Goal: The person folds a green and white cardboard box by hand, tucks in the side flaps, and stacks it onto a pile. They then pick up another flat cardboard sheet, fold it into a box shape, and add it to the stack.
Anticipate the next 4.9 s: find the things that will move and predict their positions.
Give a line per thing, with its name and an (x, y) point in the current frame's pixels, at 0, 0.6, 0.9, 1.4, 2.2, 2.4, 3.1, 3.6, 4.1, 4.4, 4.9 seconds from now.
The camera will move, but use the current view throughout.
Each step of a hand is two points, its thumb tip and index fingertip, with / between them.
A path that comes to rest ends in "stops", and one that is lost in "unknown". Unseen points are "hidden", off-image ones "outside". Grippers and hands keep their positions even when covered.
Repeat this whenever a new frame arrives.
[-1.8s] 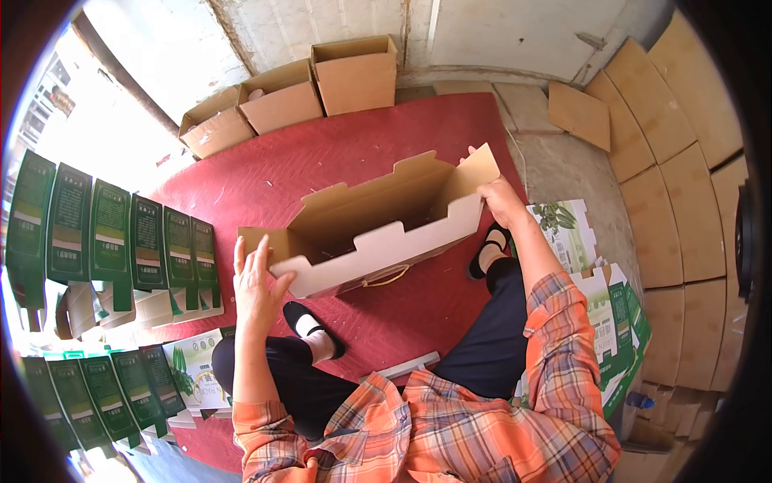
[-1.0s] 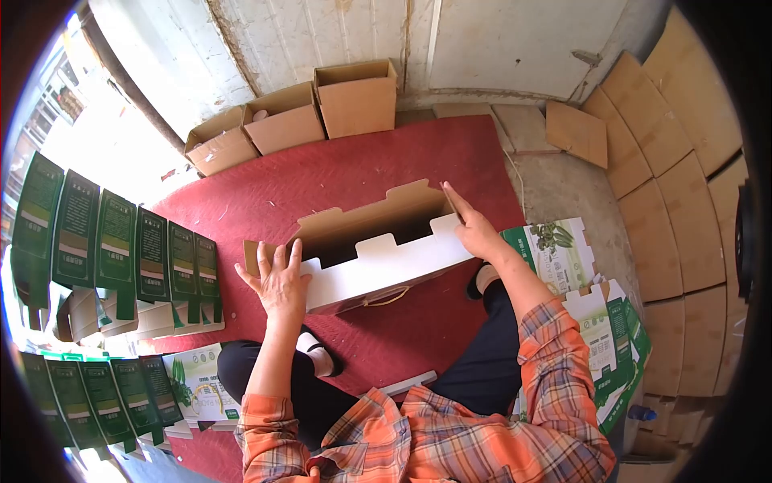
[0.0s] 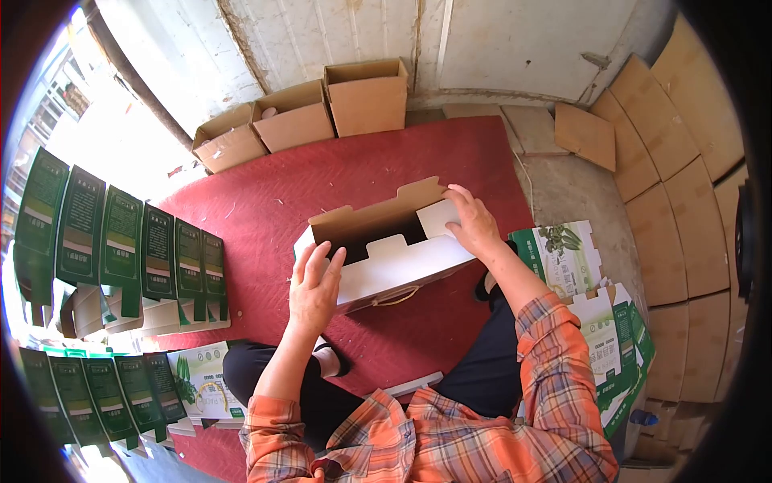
green and white cardboard box: (384, 248) (387, 245) (385, 248) (393, 254) (389, 260) (398, 281) (387, 243) (392, 293) (386, 281) stops
left hand: (336, 275)/(342, 247) (312, 260)/(320, 240) (336, 262)/(334, 241) (337, 267)/(323, 238) (347, 266)/(331, 238) (308, 243)/(306, 246) (306, 278)/(306, 271) (315, 293)/(319, 291) (304, 281)/(302, 275) (322, 288)/(308, 267) (339, 309)/(310, 263)
right hand: (451, 223)/(449, 193) (452, 223)/(446, 192) (451, 223)/(449, 186) (457, 227)/(447, 207) (435, 239)/(442, 202) (459, 199)/(464, 214) (479, 229)/(476, 227) (464, 253)/(459, 256) (459, 245)/(455, 248) (459, 243)/(455, 244) (463, 292)/(467, 266)

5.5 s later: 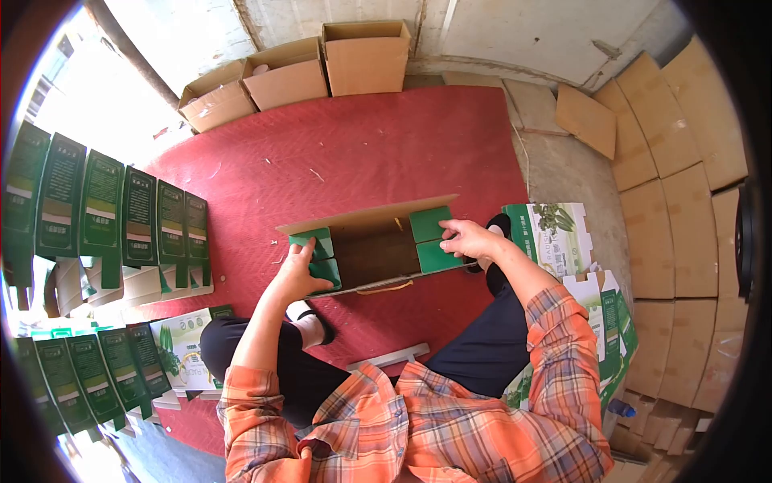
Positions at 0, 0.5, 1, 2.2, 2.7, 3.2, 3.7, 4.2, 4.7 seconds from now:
green and white cardboard box: (376, 248) (377, 244) (386, 242) (385, 252) (397, 250) (372, 257) (354, 246) hidden (154, 433)
left hand: (330, 284)/(313, 233) (333, 288)/(319, 247) (346, 284)/(339, 239) (354, 287)/(351, 241) (354, 286)/(363, 246) (352, 284)/(360, 245) (341, 270)/(345, 232) (166, 395)/(137, 384) (213, 431)/(208, 416)
right hand: (439, 243)/(439, 221) (437, 240)/(440, 223) (437, 230)/(435, 224) (412, 275)/(401, 230) (420, 259)/(401, 228) (573, 225)/(584, 203) (508, 247)/(508, 225) (489, 242)/(487, 222) (494, 240)/(492, 223)

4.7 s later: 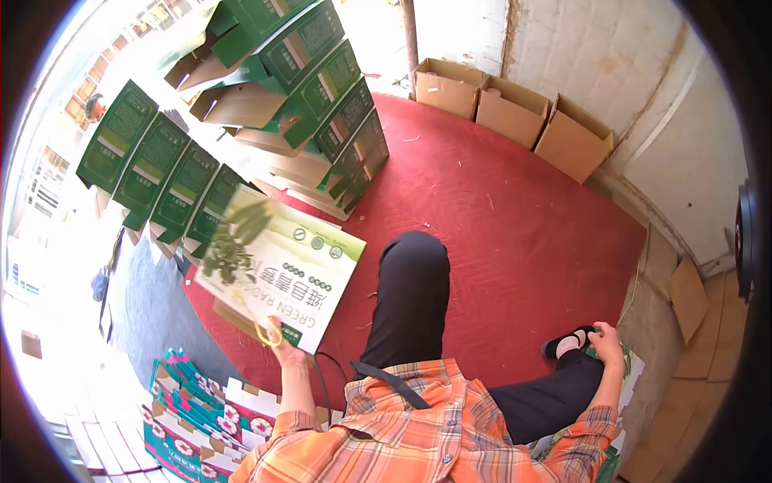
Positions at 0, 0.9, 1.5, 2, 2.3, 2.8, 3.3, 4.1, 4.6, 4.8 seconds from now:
green and white cardboard box: (280, 266) (280, 243) (310, 244) stops
green and white cardboard box: (586, 451) (586, 451) (586, 451) (586, 451) (595, 446) (599, 448) (628, 472) (634, 274) (582, 255) (584, 253)
left hand: (273, 315)/(274, 301) (256, 271)/(261, 267) (350, 314)/(350, 311) (451, 211)/(454, 198) (503, 267)/(512, 260) (505, 274)/(512, 265) (514, 274)/(524, 265) (507, 179)/(505, 159) (490, 208)/(492, 204) (492, 206)/(495, 204)
right hand: (591, 332)/(595, 320) (616, 354)/(623, 347) (614, 445)/(619, 448) (556, 439)/(569, 442) (552, 438)/(573, 434) (562, 444)/(580, 438) (624, 480)/(633, 473) (666, 325)/(672, 309) (622, 278)/(642, 276) (619, 271)/(652, 280)

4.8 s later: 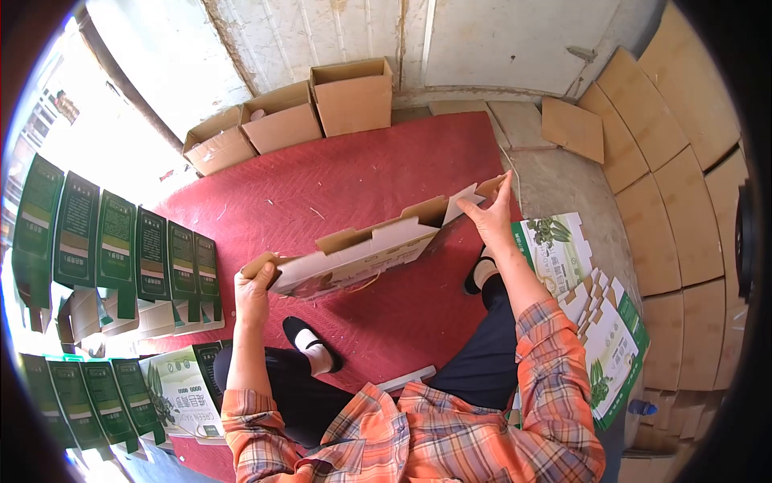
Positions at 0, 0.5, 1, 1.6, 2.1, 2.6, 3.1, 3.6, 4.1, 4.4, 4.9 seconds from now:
green and white cardboard box: (368, 248) (375, 244) (360, 252) (365, 260) (378, 267) (366, 282) (368, 277) (371, 272) stops
left hand: (270, 261)/(275, 252) (283, 273)/(287, 263) (266, 276)/(254, 249) (270, 276)/(262, 247) (322, 280)/(302, 234) (342, 314)/(328, 277) (262, 329)/(233, 306) (318, 306)/(289, 282) (348, 317)/(335, 290) (350, 317)/(338, 293) (254, 270)/(260, 268)
right hand: (457, 197)/(509, 168) (437, 200)/(490, 171) (456, 223)/(457, 180) (465, 237)/(457, 212) (479, 245)/(465, 220) (446, 271)/(451, 218) (433, 273)/(432, 246) (437, 254)/(434, 237) (424, 293)/(413, 259) (425, 294)/(417, 268) (462, 217)/(461, 214)

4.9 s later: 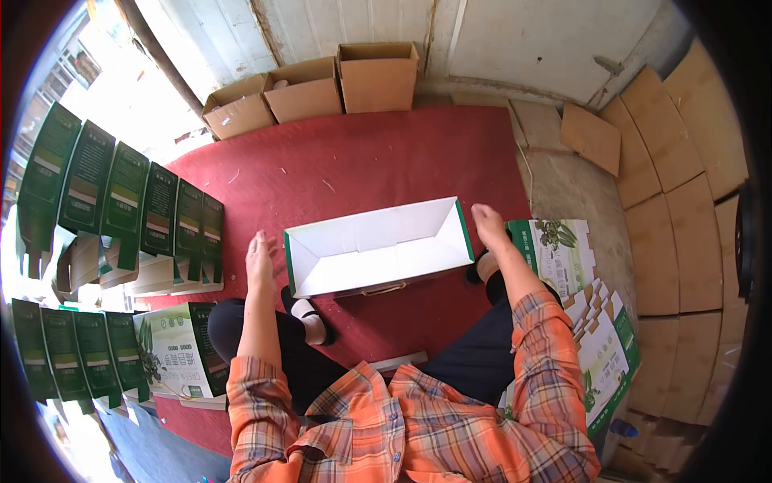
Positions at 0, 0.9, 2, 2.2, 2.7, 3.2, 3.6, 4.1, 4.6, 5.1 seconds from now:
green and white cardboard box: (379, 248) (378, 230) (384, 242) (386, 239) (383, 237) (379, 239) (383, 240) (380, 239) (381, 242) (379, 234)
left hand: (260, 230)/(267, 229) (295, 255)/(303, 250) (334, 256)/(317, 224) (334, 253)/(320, 229) (339, 259)/(327, 244) (350, 255)/(342, 223) (354, 275)/(358, 234) (354, 271)/(357, 236) (357, 272)/(360, 230) (358, 267)/(360, 229)
right hand: (472, 203)/(472, 201) (463, 230)/(457, 229) (438, 237)/(443, 222) (441, 233)/(442, 222) (437, 232)/(440, 225) (433, 238)/(434, 220) (420, 269)/(414, 232) (424, 259)/(411, 233) (419, 269)/(411, 229) (422, 262)/(418, 214)

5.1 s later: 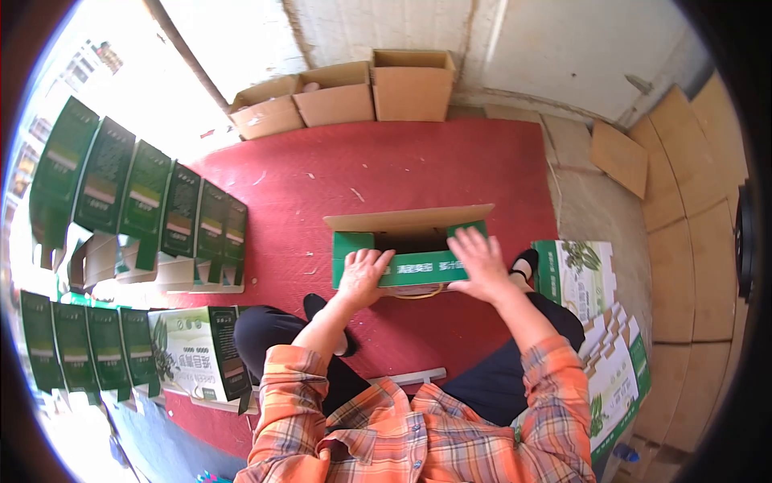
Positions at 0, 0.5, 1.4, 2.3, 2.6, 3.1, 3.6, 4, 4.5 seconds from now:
green and white cardboard box: (410, 251) (287, 164) (167, 363) (185, 358) stops
flat green and white cardboard sheet: (613, 389) (613, 389) (613, 389) (613, 389) (613, 389) (625, 375) (628, 377) (611, 377) (589, 369)
left hand: (388, 285)/(393, 248) (275, 307)/(230, 273) (165, 399)/(169, 386) (219, 323)/(209, 309) (364, 298)/(371, 286) (379, 306)/(385, 296) (380, 308)/(385, 299) (383, 307)/(390, 300) (388, 314)/(392, 307)
right hand: (453, 284)/(453, 236) (533, 217)/(534, 203) (573, 244)/(574, 234) (556, 381)/(562, 378) (563, 394)/(583, 383) (566, 404)/(584, 377) (577, 395)/(586, 379) (535, 398)/(550, 380) (522, 403)/(524, 390)

